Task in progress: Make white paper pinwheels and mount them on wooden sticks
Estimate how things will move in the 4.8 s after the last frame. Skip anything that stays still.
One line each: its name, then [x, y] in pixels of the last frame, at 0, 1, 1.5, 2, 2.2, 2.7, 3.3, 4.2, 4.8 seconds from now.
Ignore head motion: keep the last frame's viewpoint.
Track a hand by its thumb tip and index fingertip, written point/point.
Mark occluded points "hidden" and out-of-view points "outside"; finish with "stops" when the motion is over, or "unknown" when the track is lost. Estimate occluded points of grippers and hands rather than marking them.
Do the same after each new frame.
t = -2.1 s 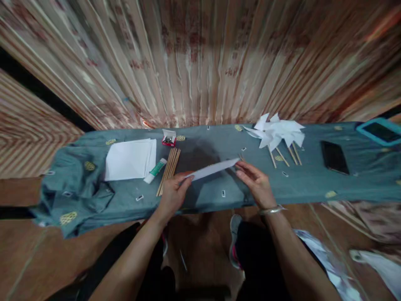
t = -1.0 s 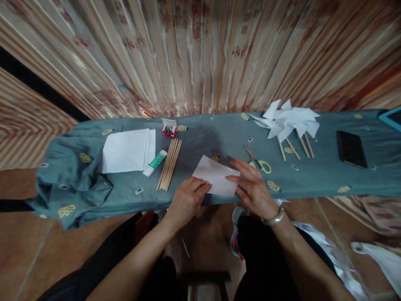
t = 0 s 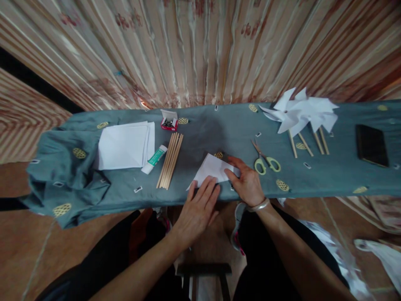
square sheet of white paper: [212, 171] [211, 171] [211, 171] [212, 171] [212, 170] [214, 171] [215, 171] [221, 161] [214, 177]
left hand: [214, 207]/[220, 189] [214, 216]/[217, 190] [214, 215]/[218, 190] [215, 216]/[218, 190] [215, 215]/[218, 190] [215, 214]/[218, 190] [215, 215]/[218, 190] [208, 186]/[223, 169] [208, 194]/[213, 193]
right hand: [226, 169]/[226, 158] [224, 167]/[223, 157] [223, 166]/[223, 156] [217, 178]/[223, 159] [222, 178]/[230, 159] [248, 169]/[248, 154] [248, 170]/[244, 156] [236, 174]/[231, 173] [233, 189]/[220, 178]

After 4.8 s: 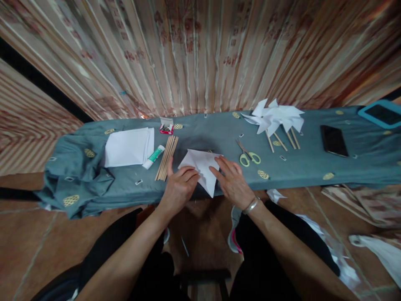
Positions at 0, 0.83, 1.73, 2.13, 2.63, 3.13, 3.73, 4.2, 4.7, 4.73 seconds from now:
left hand: [198, 179]/[203, 179] [192, 184]/[193, 187] [203, 195]/[207, 178] [204, 197]/[209, 178] [205, 198]/[208, 177] [204, 197]/[208, 177] [204, 198]/[208, 177] [204, 198]/[207, 178] [183, 202]/[189, 180] [182, 202]/[188, 181]
right hand: [221, 178]/[209, 169] [221, 172]/[219, 173] [214, 167]/[213, 167] [214, 167]/[213, 167] [214, 166]/[213, 167] [214, 166]/[212, 167] [214, 166]/[212, 167] [209, 177]/[208, 167] [227, 171]/[224, 162] [227, 171]/[224, 163]

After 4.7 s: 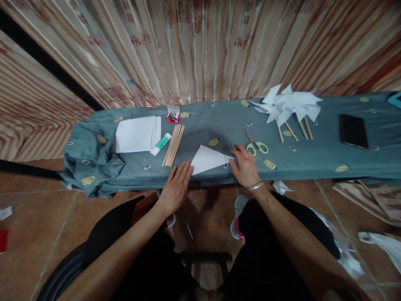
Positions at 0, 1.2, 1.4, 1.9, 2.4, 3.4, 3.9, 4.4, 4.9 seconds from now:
square sheet of white paper: [207, 160] [208, 159] [207, 161] [207, 160] [206, 143] [208, 144] [201, 136] [197, 132] [191, 124]
green-handled scissors: [254, 144] [254, 144] [254, 144] [254, 144] [254, 144] [254, 144] [254, 144] [251, 141] [246, 147]
left hand: [187, 188]/[193, 168] [193, 172]/[193, 179] [193, 174]/[192, 179] [190, 175]/[189, 180] [187, 165]/[190, 167] [196, 147]/[194, 150] [191, 139]/[191, 144] [187, 136]/[185, 135] [181, 129]/[178, 127]
right hand: [232, 159]/[230, 151] [235, 158]/[229, 153] [235, 158]/[229, 153] [231, 149]/[226, 143] [223, 146]/[218, 144] [221, 146]/[216, 144] [221, 147]/[214, 145] [250, 143]/[254, 141] [246, 150]/[249, 147]

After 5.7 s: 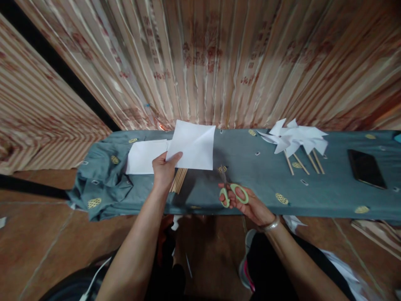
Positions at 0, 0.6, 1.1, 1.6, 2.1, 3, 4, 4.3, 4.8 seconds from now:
square sheet of white paper: [192, 145] [207, 150] [207, 151] [207, 151] [206, 153] [208, 154] [211, 158] stops
left hand: [184, 153]/[181, 152] [198, 158]/[195, 155] [198, 158]/[194, 154] [198, 159]/[194, 157] [197, 159]/[194, 156] [198, 162]/[195, 158] [201, 165]/[198, 162] stops
right hand: [233, 190]/[220, 187] [233, 200]/[221, 191] [232, 202]/[221, 191] [231, 202]/[220, 191] [228, 203]/[219, 193] [226, 202]/[219, 193] [226, 203]/[222, 192] [225, 203]/[224, 195] [225, 201]/[226, 197]

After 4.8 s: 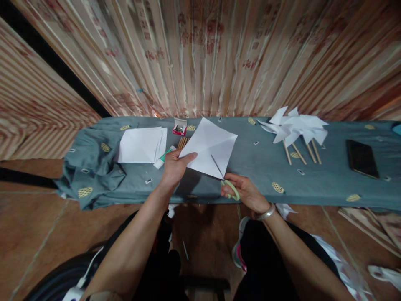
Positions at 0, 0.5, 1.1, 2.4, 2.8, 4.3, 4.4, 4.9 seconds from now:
square sheet of white paper: [209, 148] [211, 149] [210, 149] [199, 143] [220, 176] [223, 138] [214, 140] [202, 139]
green-handled scissors: [226, 181] [226, 181] [226, 181] [240, 184] [251, 169] [243, 148] [235, 151] [228, 156]
left hand: [199, 154]/[196, 151] [201, 156]/[197, 154] [201, 156]/[197, 153] [190, 152]/[186, 149] [208, 173]/[207, 165] [218, 153]/[213, 152] [221, 154]/[218, 150] [207, 152]/[199, 143]
right hand: [221, 189]/[222, 186] [221, 190]/[223, 186] [220, 190]/[223, 187] [238, 190]/[230, 187] [240, 175]/[242, 160] [230, 152]/[235, 143] [226, 153]/[231, 144] [214, 161]/[217, 157]

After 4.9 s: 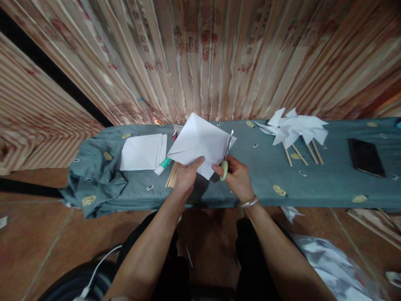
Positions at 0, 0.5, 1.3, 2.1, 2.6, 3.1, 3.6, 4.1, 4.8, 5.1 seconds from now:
square sheet of white paper: [200, 145] [179, 135] [191, 139] [191, 139] [192, 140] [191, 139] [190, 139] [189, 139] [193, 143] [197, 145]
green-handled scissors: [226, 161] [207, 192] [208, 188] [207, 188] [208, 188] [207, 187] [207, 187] [207, 187] stops
left hand: [206, 157]/[198, 149] [186, 148]/[182, 146] [196, 152]/[192, 148] [195, 151]/[192, 149] [196, 151]/[193, 149] [195, 151]/[192, 148] [193, 151]/[191, 150] [192, 151]/[189, 149] [195, 156]/[192, 156] [197, 158]/[194, 156]
right hand: [213, 166]/[216, 162] [198, 202]/[197, 195] [198, 195]/[197, 190] [199, 195]/[196, 190] [199, 194]/[197, 191] [198, 195]/[197, 190] [197, 196]/[197, 190] [197, 195]/[198, 189] [199, 192]/[199, 188] [200, 191]/[200, 186]

